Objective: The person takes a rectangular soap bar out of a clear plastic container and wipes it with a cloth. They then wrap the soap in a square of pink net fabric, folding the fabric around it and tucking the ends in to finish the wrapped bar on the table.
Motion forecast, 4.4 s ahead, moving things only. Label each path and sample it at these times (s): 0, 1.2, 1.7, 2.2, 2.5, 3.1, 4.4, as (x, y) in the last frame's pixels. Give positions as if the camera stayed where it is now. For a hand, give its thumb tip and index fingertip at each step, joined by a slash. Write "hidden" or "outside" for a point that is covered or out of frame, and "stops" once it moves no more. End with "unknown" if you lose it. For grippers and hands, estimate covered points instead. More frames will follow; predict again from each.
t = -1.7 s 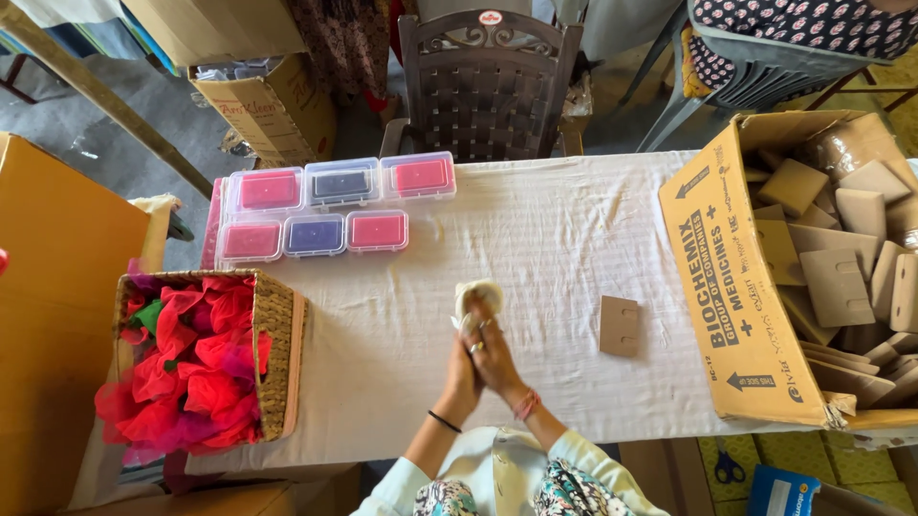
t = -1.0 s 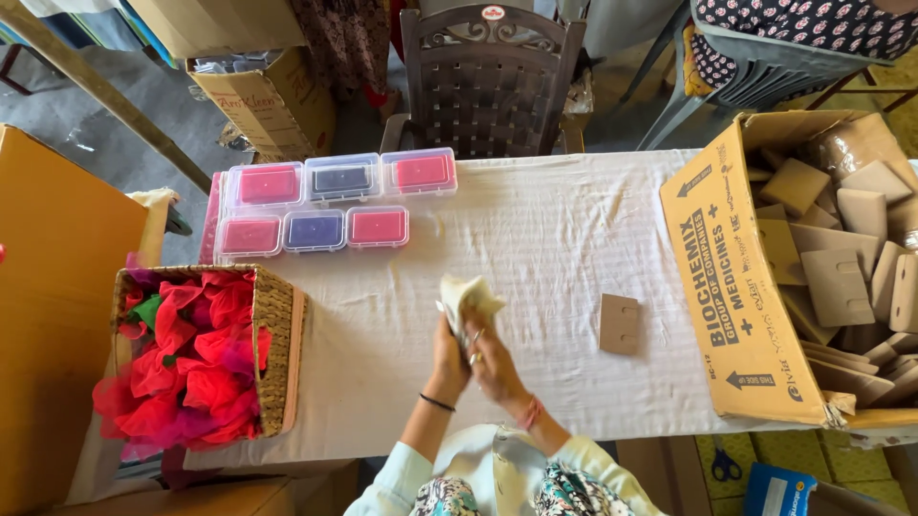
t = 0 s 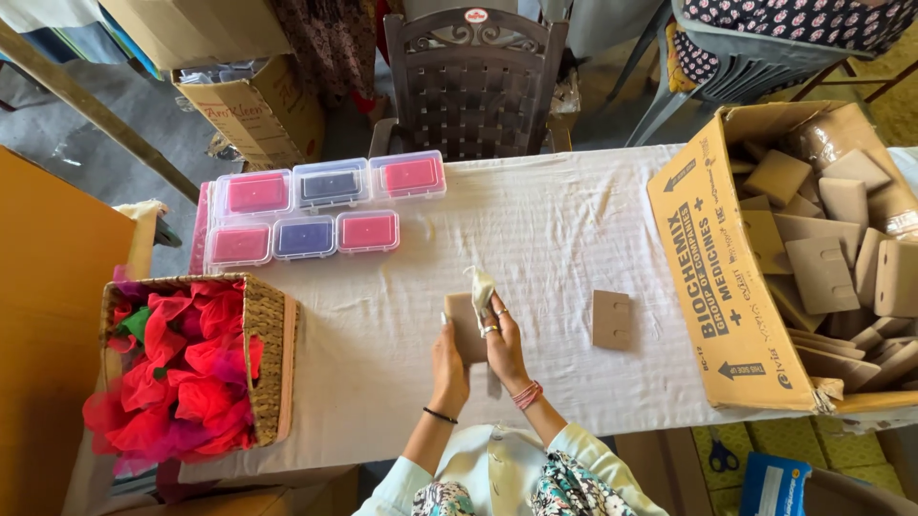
white wiping cloth: (483, 297) (452, 313) (492, 315) (472, 299) (440, 299) (457, 300) (449, 319)
tan rectangular slotted bar: (465, 327) hidden (481, 352) (472, 356) (462, 348) (477, 353) (436, 306)
left hand: (448, 325)/(465, 319) (428, 317)/(458, 311) (461, 330)/(469, 331) (460, 331)/(479, 323) (443, 328)/(465, 313) (452, 331)/(474, 318) (428, 312)/(407, 311)
right hand: (486, 313)/(488, 290) (454, 360)/(445, 323) (505, 319)/(496, 304) (475, 321)/(477, 293) (459, 331)/(454, 299) (469, 313)/(466, 288) (469, 352)/(456, 320)

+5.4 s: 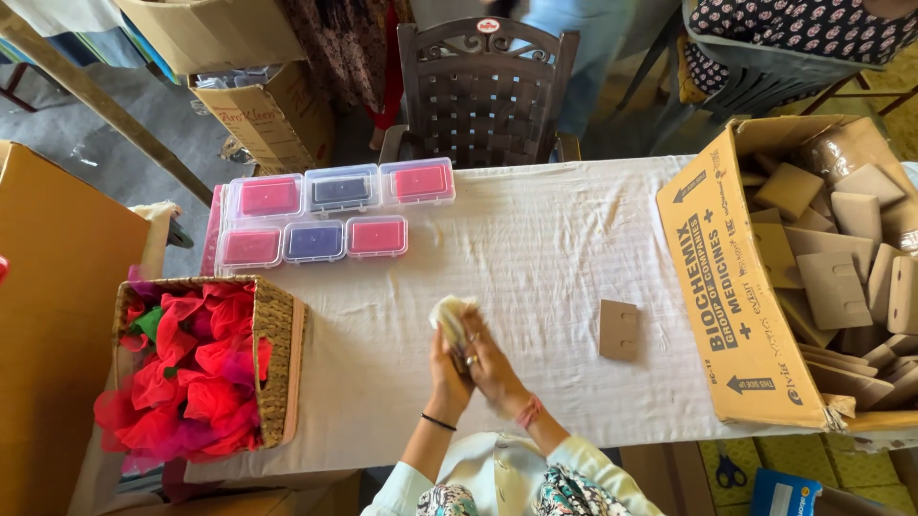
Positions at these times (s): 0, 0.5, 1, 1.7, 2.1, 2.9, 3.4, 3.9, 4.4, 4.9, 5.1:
white wiping cloth: (452, 318) (502, 309) (470, 327) (472, 303) (464, 308) (477, 347) (471, 320) (458, 312) (451, 305) (497, 294) (462, 298)
tan rectangular slotted bar: (458, 355) (444, 337) (457, 331) (463, 340) (461, 343) (459, 326) (454, 322) (454, 358) (458, 357) (469, 335) (449, 330)
left hand: (440, 329)/(466, 318) (421, 324)/(442, 316) (438, 324)/(464, 318) (447, 328)/(470, 320) (442, 323)/(472, 317) (441, 321)/(446, 314) (437, 322)/(468, 315) (435, 326)/(470, 314) (439, 326)/(463, 310) (447, 326)/(467, 322) (439, 319)/(459, 312)
right hand: (474, 343)/(470, 305) (501, 335)/(515, 306) (484, 342)/(471, 316) (472, 339)/(459, 312) (465, 347)/(453, 322) (490, 344)/(480, 330) (476, 340)/(477, 304) (472, 353)/(458, 318) (464, 347)/(463, 311) (505, 323)/(508, 294) (463, 343)/(453, 317)

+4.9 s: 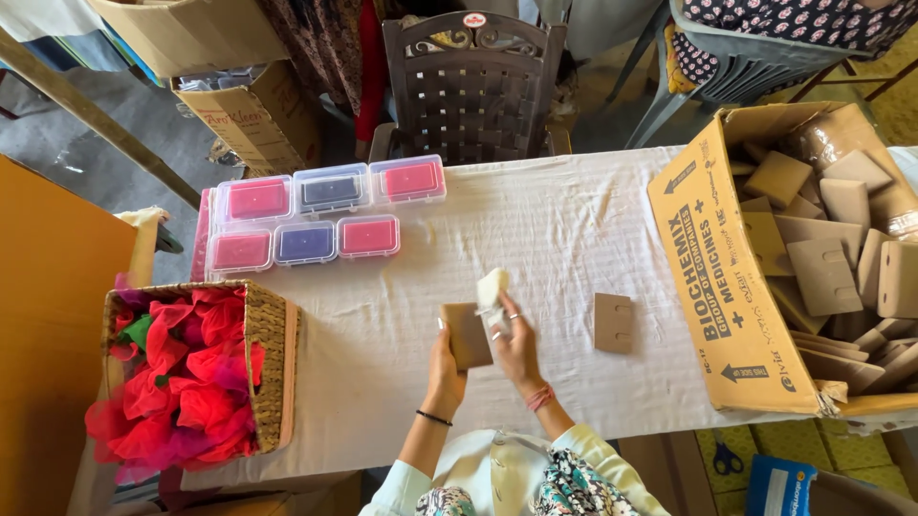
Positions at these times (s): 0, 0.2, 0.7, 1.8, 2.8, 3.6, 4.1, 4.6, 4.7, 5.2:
white wiping cloth: (492, 294) (456, 299) (451, 310) (447, 293) (468, 338) (465, 309) (502, 306) (484, 280) (495, 296) (453, 291)
tan rectangular slotted bar: (466, 335) (445, 330) (438, 329) hidden (457, 324) (474, 360) (486, 339) (475, 337) (473, 334) (457, 328)
left hand: (444, 327)/(463, 322) (435, 321)/(455, 313) (423, 325)/(437, 320) (441, 330)/(464, 314) (445, 324)/(434, 307) (459, 340)/(475, 332) (469, 334)/(481, 331) (463, 332)/(468, 312) (464, 330)/(477, 315) (439, 321)/(463, 309)
right hand: (501, 322)/(503, 293) (459, 344)/(448, 318) (468, 350)/(457, 320) (458, 341)/(447, 309) (482, 324)/(468, 312) (473, 312)/(464, 295) (520, 302)/(505, 314) (481, 316)/(483, 287) (474, 322)/(477, 291) (453, 335)/(451, 298)

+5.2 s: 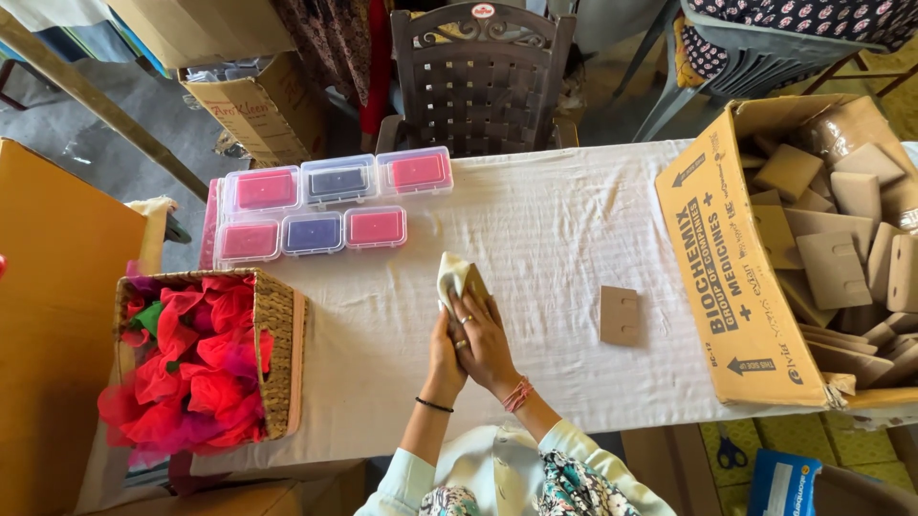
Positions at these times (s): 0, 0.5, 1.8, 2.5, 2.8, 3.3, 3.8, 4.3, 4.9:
white wiping cloth: (458, 281) (501, 327) (484, 344) (497, 310) (457, 313) (484, 318) (460, 294) (459, 277) (464, 297)
tan rectangular slotted bar: (462, 318) (428, 322) (488, 320) (471, 322) (444, 310) (471, 332) (450, 310) (434, 289) (436, 292)
left hand: (444, 311)/(467, 299) (417, 319)/(442, 308) (460, 335)/(491, 333) (449, 329)/(469, 324) (442, 316)/(423, 303) (461, 286)/(471, 270) (448, 298)/(456, 281) (427, 285)/(452, 270) (420, 288)/(451, 276)
right hand: (458, 324)/(456, 288) (509, 340)/(507, 320) (494, 366)/(471, 345) (499, 321)/(489, 309) (471, 322)/(463, 296) (495, 324)/(478, 289) (483, 312)/(464, 288) (465, 302)/(447, 276) (477, 314)/(460, 293)

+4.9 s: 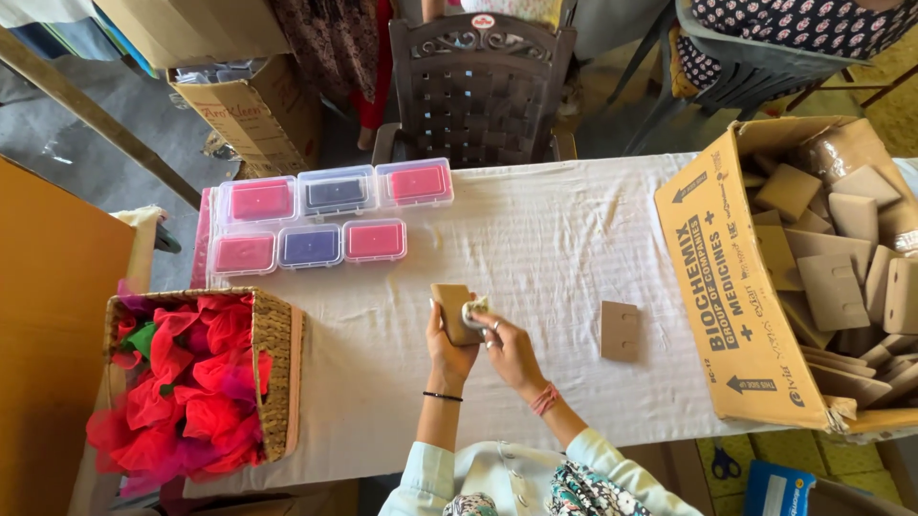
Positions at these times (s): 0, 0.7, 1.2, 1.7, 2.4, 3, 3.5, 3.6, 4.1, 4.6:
white wiping cloth: (478, 314) (468, 329) (786, 311) (605, 377) (538, 364) (497, 333) (494, 328) (507, 303) (493, 325) (487, 337)
tan rectangular slotted bar: (458, 314) (455, 313) (407, 338) (379, 358) stops
tan rectangular slotted bar: (620, 331) (620, 331) (620, 331) (625, 329) (497, 324) (489, 312) (484, 319) (491, 329) (488, 318) (481, 314)
left hand: (431, 302)/(462, 290) (434, 306)/(463, 293) (396, 329)/(399, 325) (379, 348)/(347, 342) (485, 325)/(504, 323) (456, 319)/(505, 316) (460, 323)/(498, 320) (473, 324)/(500, 319) (465, 318)/(503, 313) (458, 314)/(504, 313)
right hand: (490, 331)/(474, 310) (485, 350)/(465, 333) (832, 295)/(795, 295) (590, 350)/(638, 339) (528, 341)/(532, 330) (499, 371)/(481, 335) (499, 351)/(481, 327) (505, 338)/(489, 312) (498, 358)/(479, 341) (493, 367)/(473, 352)

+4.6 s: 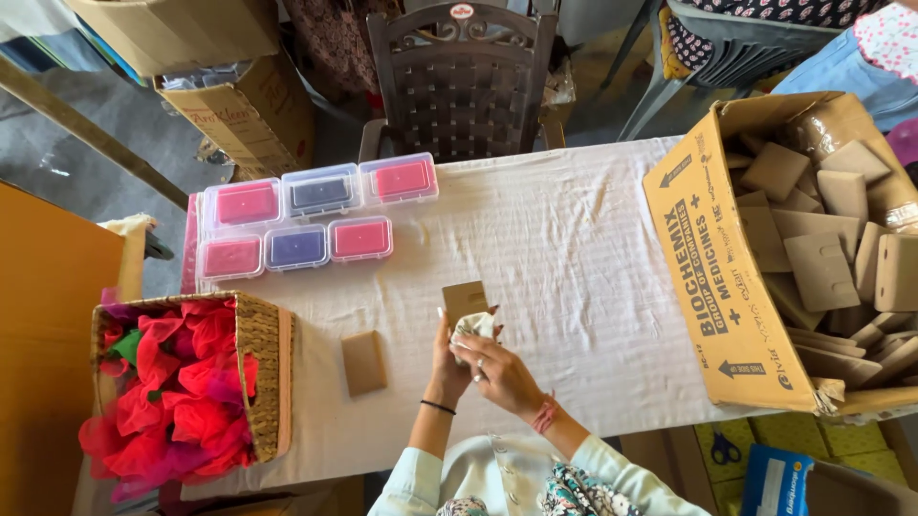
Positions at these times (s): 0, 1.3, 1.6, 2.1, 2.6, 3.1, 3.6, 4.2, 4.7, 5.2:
white wiping cloth: (472, 331) (495, 305) (477, 319) (484, 307) (471, 324) (465, 327) (462, 317) (470, 311) (448, 319) (507, 306)
tan rectangular slotted bar: (466, 308) (476, 320) (465, 310) (466, 322) (468, 303) (451, 312) (464, 321) (461, 324) (447, 313) (478, 324)
left hand: (444, 310)/(490, 307) (456, 316)/(486, 307) (440, 310)/(479, 309) (449, 321)/(473, 309) (447, 317)/(478, 309) (433, 315)/(477, 300) (424, 326)/(472, 304) (426, 318)/(474, 307) (412, 316)/(464, 301) (462, 319)/(472, 317)
right hand: (480, 360)/(459, 346) (480, 332)/(466, 302) (471, 353)/(452, 327) (479, 326)/(466, 299) (476, 351)/(457, 320) (461, 351)/(448, 321) (464, 341)/(448, 313) (482, 342)/(467, 311) (462, 360)/(441, 331) (511, 294)/(504, 298)

